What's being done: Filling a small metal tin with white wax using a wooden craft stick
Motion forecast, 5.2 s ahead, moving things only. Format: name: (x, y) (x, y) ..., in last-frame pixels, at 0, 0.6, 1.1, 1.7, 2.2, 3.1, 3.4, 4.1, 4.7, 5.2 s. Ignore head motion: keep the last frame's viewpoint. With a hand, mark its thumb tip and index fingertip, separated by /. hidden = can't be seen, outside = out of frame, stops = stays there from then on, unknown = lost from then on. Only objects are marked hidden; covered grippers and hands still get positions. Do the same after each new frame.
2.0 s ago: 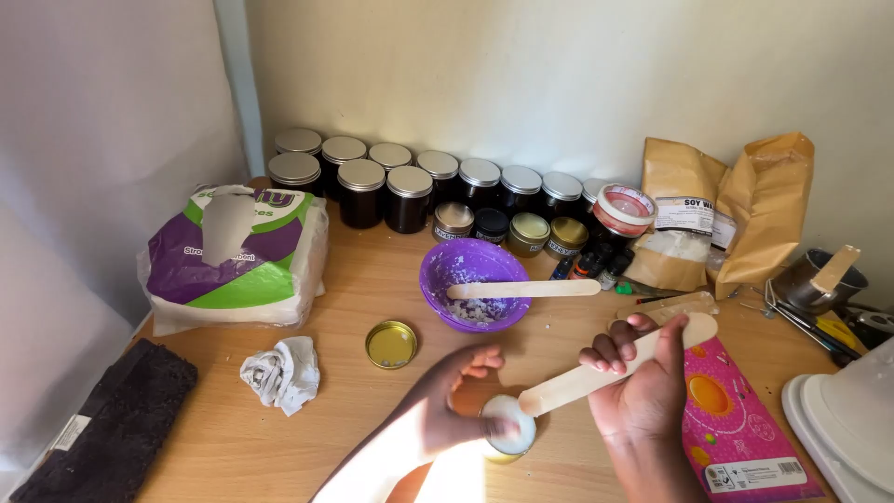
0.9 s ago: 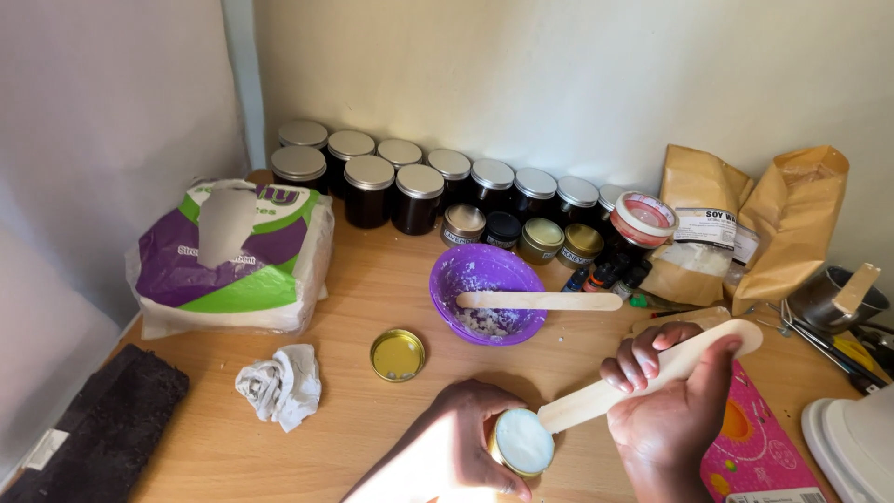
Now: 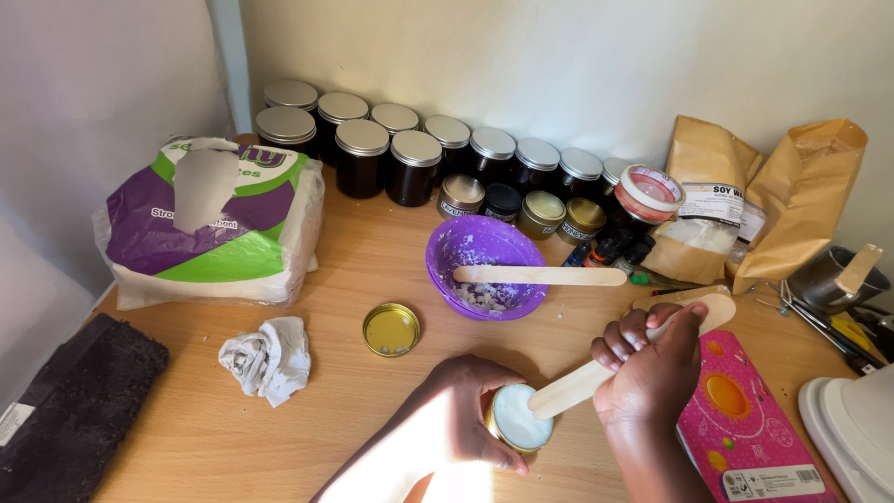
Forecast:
wooden craft stick: (631, 355) (614, 363) (570, 378) (648, 362) (619, 370) (634, 367) (653, 362) (653, 361) (607, 370) (577, 376)
left hand: (523, 474)/(524, 426) (524, 476)/(528, 426) (525, 476)/(513, 423) (526, 473)/(528, 424) (533, 477)/(534, 421) (524, 482)/(516, 385) (517, 462)/(532, 402) (519, 471)/(524, 404) (522, 468)/(528, 405) (522, 475)/(526, 393)
right hand: (701, 302)/(653, 330) (677, 311)/(639, 337) (621, 322)/(601, 344) (722, 308)/(667, 336) (679, 320)/(645, 344) (702, 321)/(666, 344) (724, 314)/(676, 340) (719, 307)/(674, 337) (663, 316)/(632, 342) (619, 325)/(609, 347)

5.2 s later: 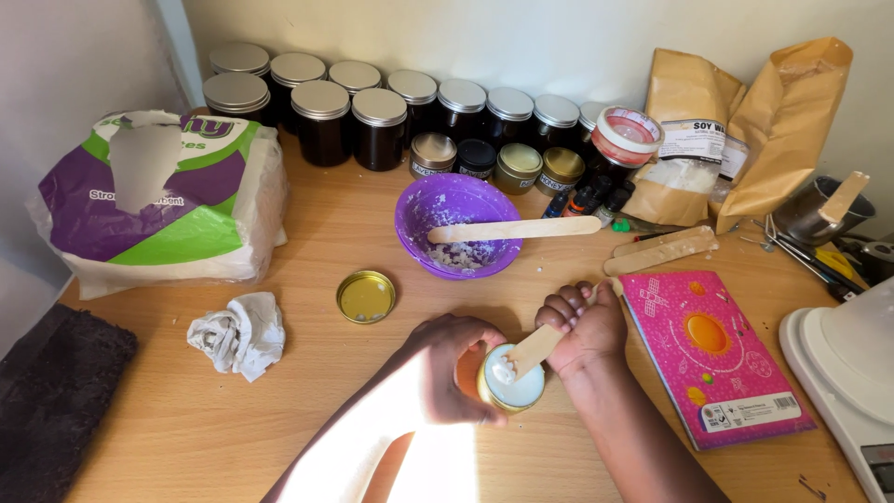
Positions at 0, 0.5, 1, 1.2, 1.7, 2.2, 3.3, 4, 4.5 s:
wooden craft stick: (559, 328) (627, 307) (634, 303) (628, 304) (609, 310) (587, 319) (634, 307) (627, 308) (606, 312)
left hand: (502, 427)/(504, 349) (494, 422)/(510, 352) (501, 427)/(503, 358) (502, 427)/(500, 366) (502, 429)/(505, 366) (500, 427)/(496, 377) (501, 426)/(501, 353) (503, 436)/(497, 366) (502, 433)/(502, 364)
right hand: (599, 275)/(589, 297) (690, 246)/(655, 277) (701, 241)/(654, 278) (691, 244)/(647, 281) (668, 251)/(628, 286) (644, 263)/(611, 289) (701, 243)/(657, 280) (695, 249)/(646, 282) (668, 258)/(626, 291)

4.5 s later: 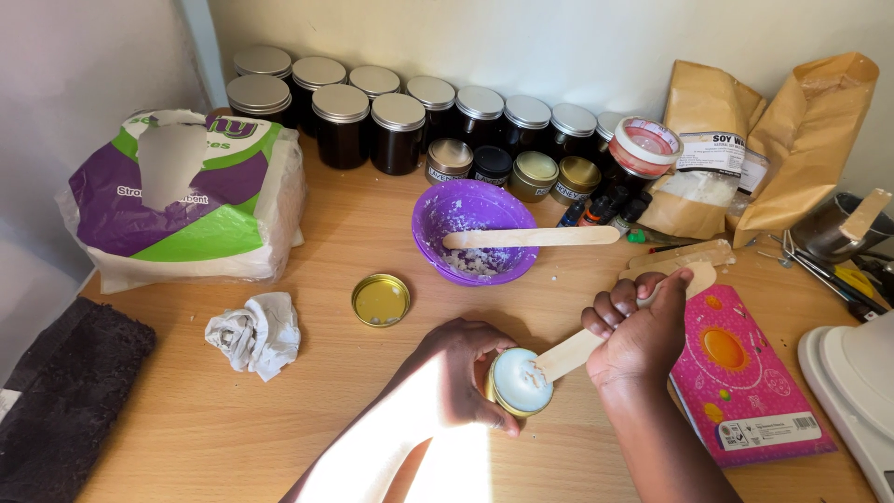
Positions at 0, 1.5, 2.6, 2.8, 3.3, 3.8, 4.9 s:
small gold tin of white wax: (520, 383) (518, 385) (518, 385) (518, 385) (518, 386) (519, 384) (460, 194)
wooden craft stick: (623, 321) (651, 316) (599, 328) (589, 331) (587, 333) (602, 327) (577, 204)
left hand: (516, 439)/(516, 370) (517, 440)/(511, 366) (518, 441)/(516, 371) (518, 443)/(515, 375) (517, 447)/(515, 363) (517, 447)/(515, 359) (431, 222)/(462, 160)
right hand: (687, 268)/(644, 300) (727, 261)/(673, 294) (660, 275)/(624, 304) (644, 277)/(613, 305) (636, 282)/(616, 308) (665, 275)/(639, 301) (597, 194)/(577, 188)

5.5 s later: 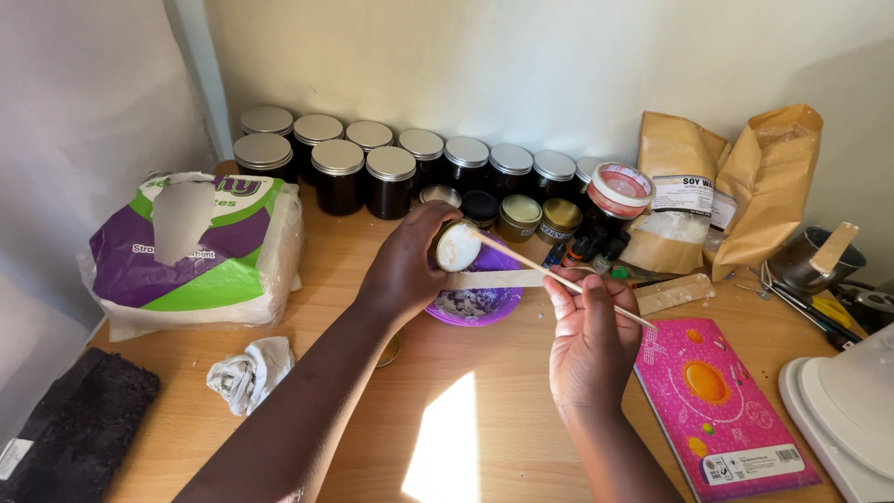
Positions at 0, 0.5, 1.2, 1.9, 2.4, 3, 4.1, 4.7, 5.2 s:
small gold tin of white wax: (455, 246) (457, 247) (471, 250) (466, 253) (467, 270) (500, 424) stops
wooden craft stick: (562, 278) (568, 285) (562, 296) (583, 289) (576, 305) (500, 314) (398, 316) (397, 311) (386, 309)
wooden craft stick: (517, 279) (517, 279) (517, 279) (517, 279) (517, 279) (517, 279) (533, 298) (498, 309) (487, 314)
left hand: (434, 271)/(460, 216) (441, 276)/(471, 221) (455, 276)/(483, 219) (443, 269)/(479, 221) (481, 305)/(470, 246) (499, 356)/(470, 316) (389, 312)/(418, 301) (379, 307)/(408, 289) (373, 304)/(398, 286)
right hand: (591, 279)/(586, 286) (588, 282)/(580, 286) (581, 290)/(569, 294) (601, 283)/(592, 289) (578, 294)/(571, 297) (497, 331)/(518, 298) (543, 306)/(537, 308) (514, 343)/(492, 309) (509, 349)/(480, 323)

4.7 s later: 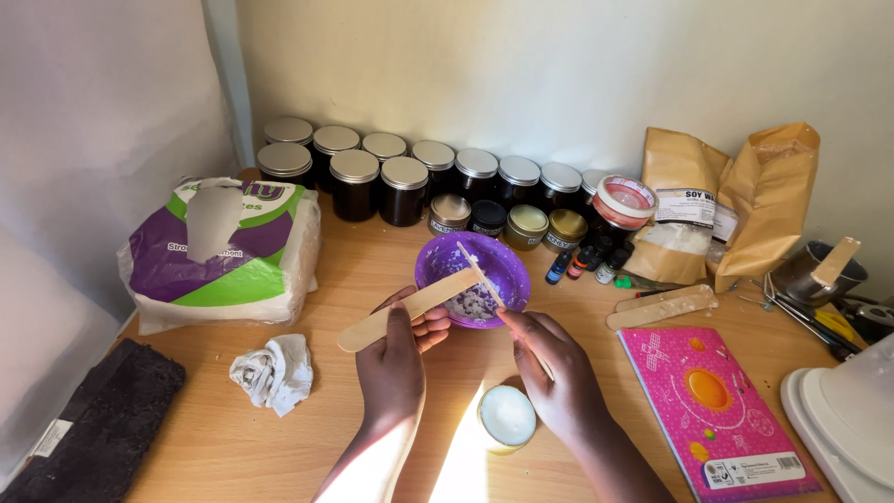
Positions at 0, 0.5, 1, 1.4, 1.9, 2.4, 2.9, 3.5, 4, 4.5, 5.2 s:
wooden craft stick: (409, 310) (400, 309) (412, 308) (406, 315) (435, 314) (428, 311) (418, 308) (427, 310) (436, 317) (416, 303) (414, 299)
wooden craft stick: (506, 310) (495, 315) (522, 300) (514, 307) (512, 311) (524, 317) (552, 314) (557, 298) (540, 297) (553, 296) (543, 307)
left hand: (393, 306)/(420, 290) (387, 303)/(411, 287) (410, 302)/(424, 305) (395, 318)/(412, 306) (427, 301)/(438, 304) (425, 299)/(435, 303) (414, 297)/(425, 308) (434, 304)/(436, 295) (438, 311)/(449, 301) (413, 300)/(392, 290) (408, 315)/(413, 301)
right hand: (520, 343)/(500, 310) (515, 349)/(488, 323) (531, 331)/(519, 309) (529, 339)/(507, 313) (513, 337)/(512, 330) (522, 334)/(525, 334) (559, 327)/(559, 321) (580, 315)/(574, 304) (563, 312)/(552, 306) (568, 312)/(563, 303) (562, 324)/(550, 327)

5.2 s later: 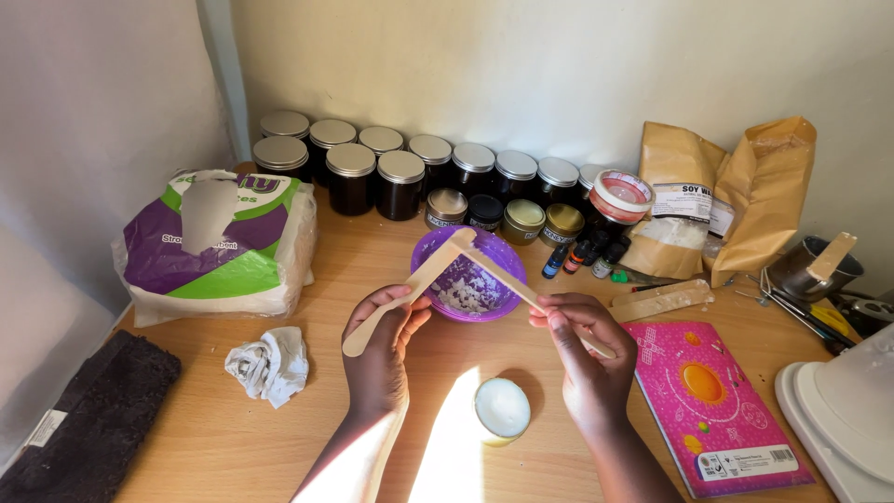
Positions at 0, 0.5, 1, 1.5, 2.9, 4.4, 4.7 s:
wooden craft stick: (409, 292) (393, 290) (524, 336) (623, 336) (614, 354) (577, 370) (619, 355)
wooden craft stick: (538, 300) (520, 282) stops
left hand: (402, 308)/(408, 294) (384, 299)/(393, 282) (536, 399)/(527, 310) (514, 464)/(499, 340) (522, 469)/(502, 343) (519, 460)/(497, 338) (510, 459)/(497, 344)
right hand: (556, 317)/(544, 319) (564, 300)/(568, 304) (504, 370)/(501, 336) (673, 290)/(651, 271) (680, 282)/(646, 327) (622, 312)/(629, 336) (673, 293)/(662, 325)

